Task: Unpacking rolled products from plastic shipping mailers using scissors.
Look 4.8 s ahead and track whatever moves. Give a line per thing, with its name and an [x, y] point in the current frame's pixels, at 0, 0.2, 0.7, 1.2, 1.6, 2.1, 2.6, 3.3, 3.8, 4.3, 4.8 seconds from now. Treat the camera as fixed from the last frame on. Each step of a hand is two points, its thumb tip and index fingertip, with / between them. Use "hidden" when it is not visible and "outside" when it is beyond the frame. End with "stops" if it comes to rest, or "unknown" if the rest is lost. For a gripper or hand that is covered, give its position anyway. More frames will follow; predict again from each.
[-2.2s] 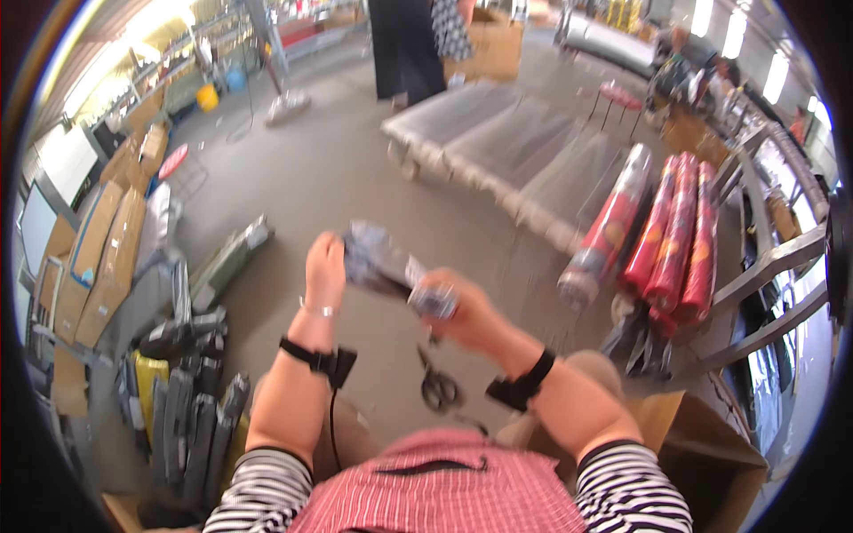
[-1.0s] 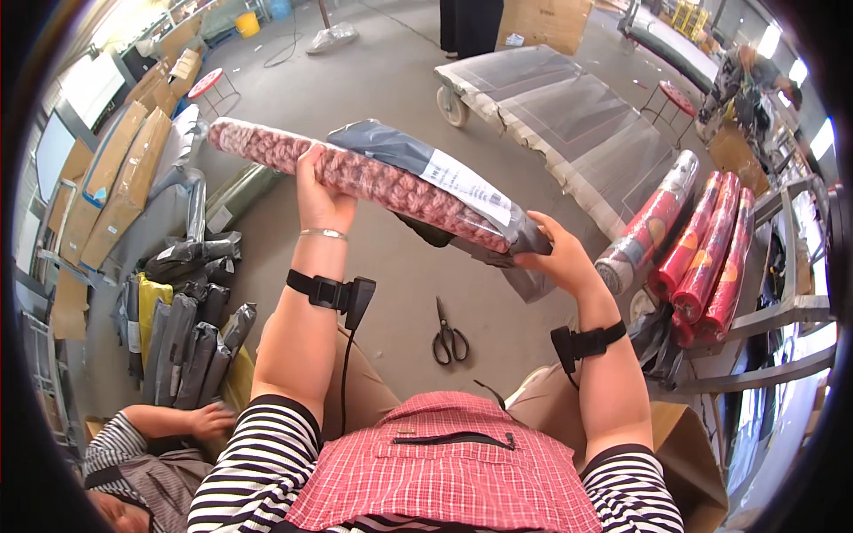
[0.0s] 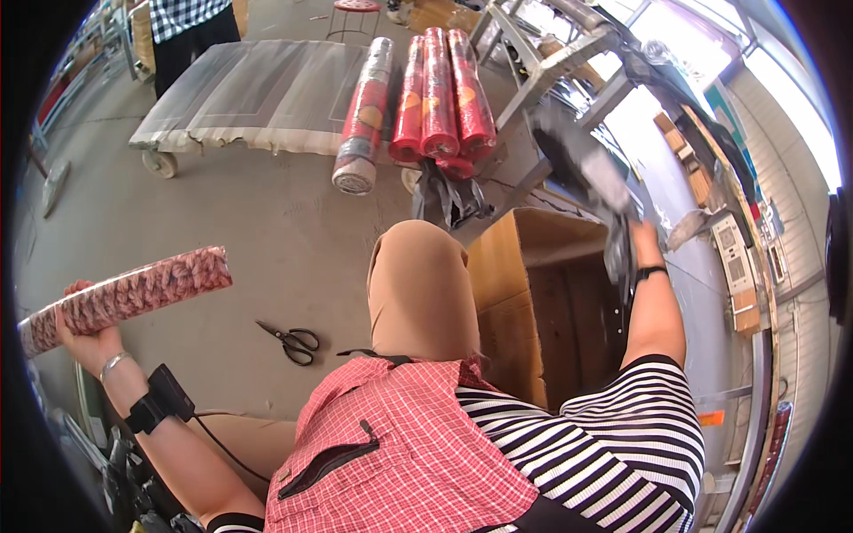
pink knit-pattern roll: [123, 297] [123, 304] [113, 301] [112, 299] [104, 286] [113, 279] [109, 297] [118, 320] [147, 284] stops
gray plastic mailer: [597, 187] [606, 300] [558, 340] hidden hidden hidden hidden hidden hidden hidden hidden
left hand: [63, 307]/[70, 287] [69, 306]/[77, 289] [72, 296]/[82, 283] [62, 305]/[80, 283] [62, 311]/[88, 260] [99, 277]/[106, 260] [68, 313]/[82, 274] [47, 354]/[52, 308] [105, 283]/[117, 261] [109, 277]/[111, 267] [112, 275]/[118, 268]
right hand: [628, 218]/[630, 215] [610, 327]/[619, 326] [568, 247]/[569, 261] [212, 168]/[207, 160] [226, 323]/[212, 294] [242, 317]/[220, 280] [250, 315]/[223, 274] [275, 322]/[249, 308] [223, 272]/[217, 312] [227, 270]/[219, 300] [225, 290]/[212, 291]

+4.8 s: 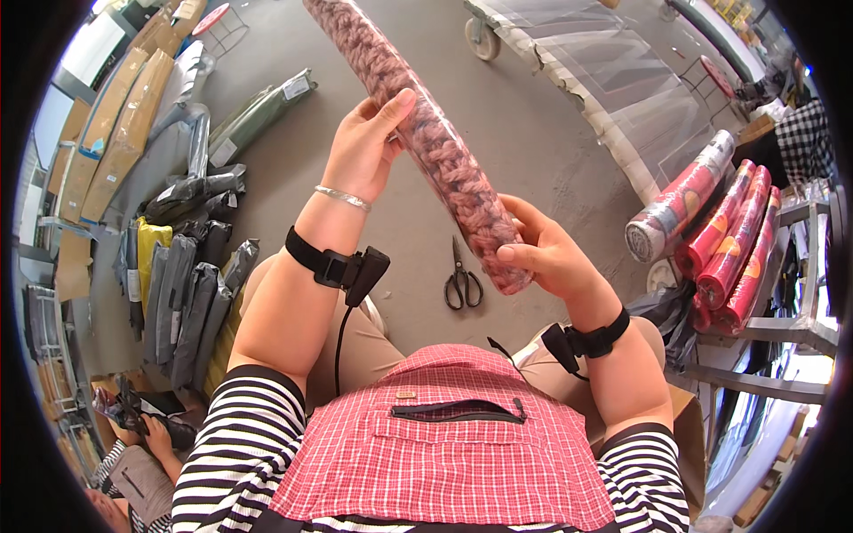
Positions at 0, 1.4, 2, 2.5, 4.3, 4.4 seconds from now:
pink knit-pattern roll: [429, 137] [461, 170] [455, 172] [464, 178] [395, 77] [394, 78]
left hand: [402, 91]/[410, 92] [422, 96]/[425, 97] [422, 95]/[419, 102] [419, 96]/[427, 105] [464, 142]/[459, 121] [465, 143]/[459, 126]
right hand: [509, 235]/[483, 209] [527, 227]/[479, 229] [518, 230]/[471, 229] [535, 219]/[464, 234] [491, 240]/[520, 206] [493, 238]/[523, 205]

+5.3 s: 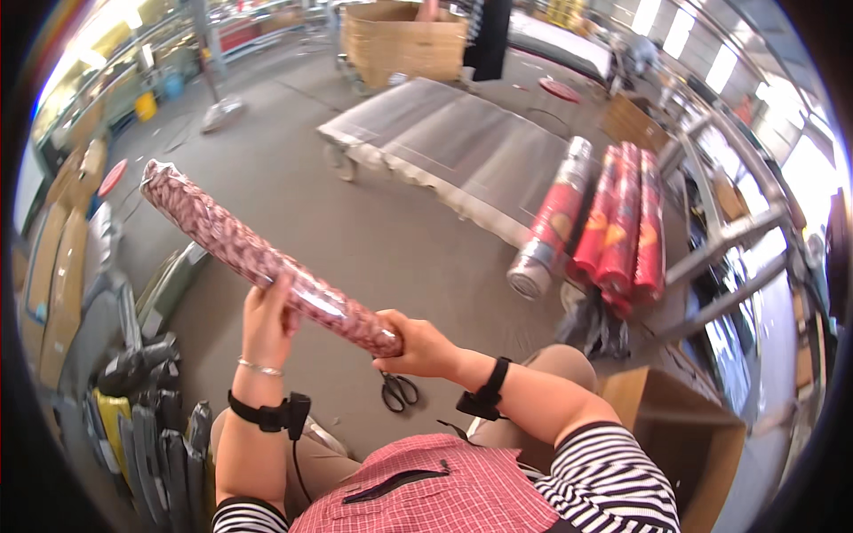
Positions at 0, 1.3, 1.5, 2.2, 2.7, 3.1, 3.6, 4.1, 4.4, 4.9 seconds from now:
pink knit-pattern roll: [267, 266] [504, 234] [503, 235] [499, 238] [495, 238] [496, 238] [531, 179] [529, 197] stops
left hand: [284, 276]/[293, 279] [328, 299]/[333, 284] [333, 303]/[339, 290] [337, 306]/[344, 297] [335, 308]/[343, 298] [334, 306]/[342, 296] [319, 312]/[326, 301] [294, 295]/[302, 278] [114, 390]/[116, 375] [254, 467]/[247, 463]
right hand: [381, 355]/[380, 311] [485, 250]/[484, 260] [483, 252]/[481, 259] [477, 256]/[475, 263] [470, 258]/[467, 267] [470, 258]/[469, 266] [520, 182]/[515, 193] [410, 284]/[408, 282] [396, 278]/[392, 279] [420, 331]/[422, 334]

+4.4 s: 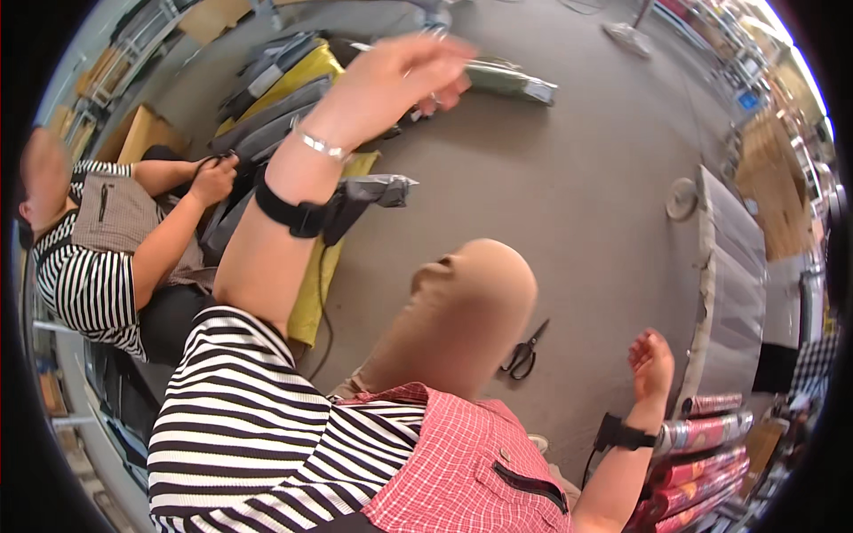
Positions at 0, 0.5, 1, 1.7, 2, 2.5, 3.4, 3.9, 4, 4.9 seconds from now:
gray plastic mailer: [349, 197] [349, 197] [331, 192] [497, 144] [533, 174] [543, 221] [540, 234] [536, 235] [533, 234] [529, 238]
left hand: [450, 74]/[461, 70] [375, 242]/[374, 233] [373, 190]/[376, 183] [516, 147]/[506, 124] [519, 118]/[520, 124] [538, 245]/[536, 260] [523, 274]/[498, 276] [511, 270]/[500, 275] [507, 267]/[494, 273] [502, 267]/[495, 271]
right hand: [655, 337]/[649, 330] [591, 360]/[586, 362] [573, 365]/[570, 366] [561, 318]/[568, 314] [550, 295]/[566, 270] [547, 269]/[524, 275] [538, 283]/[526, 286] [522, 284]/[511, 294] [518, 282]/[507, 291] [511, 355]/[510, 362]

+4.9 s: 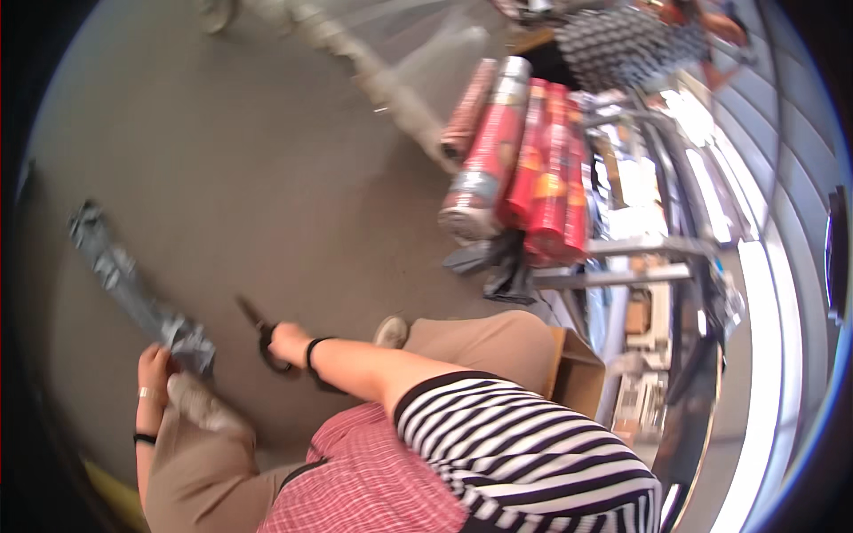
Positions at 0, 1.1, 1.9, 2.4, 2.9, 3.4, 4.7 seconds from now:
gray plastic mailer: [137, 293] [144, 294] [141, 287] [152, 288] [146, 289] [136, 274] [125, 267]
black scissors: [267, 336] [231, 374] [171, 326] [270, 297] [275, 316] stops
colorful cartoon-print roll: hidden hidden hidden [191, 328] [190, 328] [205, 363] [178, 277]
left hand: [168, 344]/[172, 354] [191, 345]/[193, 354] [201, 342]/[205, 347] [199, 349]/[205, 353] [195, 345]/[199, 353] [198, 346]/[203, 355] [112, 331]/[114, 332]
right hand: [275, 346]/[283, 344] [237, 375]/[255, 379] [163, 301]/[192, 328] [262, 303]/[287, 298] [209, 340]/[208, 331] [187, 317]/[187, 311] [226, 293]/[232, 281]

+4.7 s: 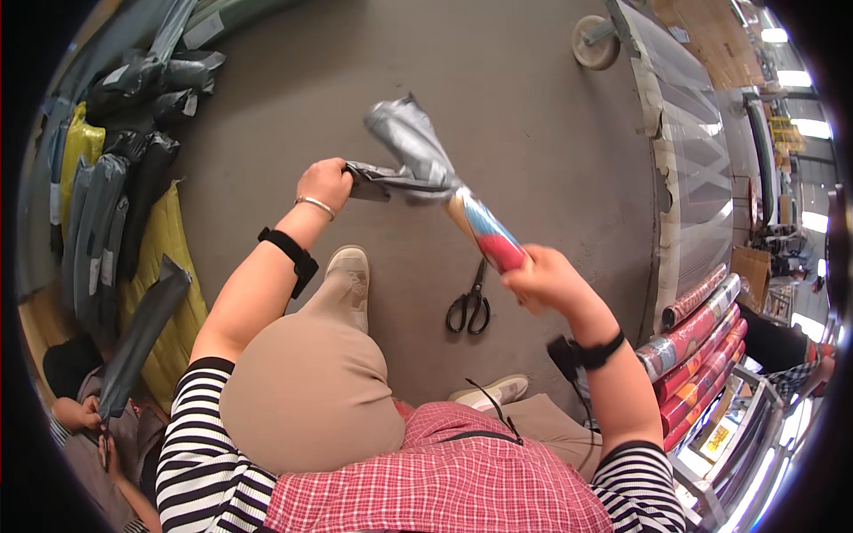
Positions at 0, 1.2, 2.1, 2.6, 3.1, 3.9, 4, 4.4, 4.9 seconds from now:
gray plastic mailer: [407, 153] [413, 106] [351, 165] [319, 166] [330, 184] [337, 138] [337, 134] [332, 135] [330, 135]
colorful cartoon-print roll: [477, 224] [595, 241] [479, 243] [453, 298] [454, 298] [487, 288] [489, 287] [484, 286] [478, 284]
left hand: [344, 175]/[342, 176] [360, 151]/[361, 122] [272, 170]/[279, 168] [226, 128]/[227, 127] [334, 190]/[337, 201] [311, 141]/[334, 133] [312, 140]/[335, 133] [302, 137]/[327, 128] [296, 135]/[323, 127]
right hand: [508, 276]/[511, 270] [591, 351]/[584, 337] [539, 372]/[539, 347] [525, 376]/[526, 336] [528, 376]/[528, 334] [582, 427]/[577, 378] stops

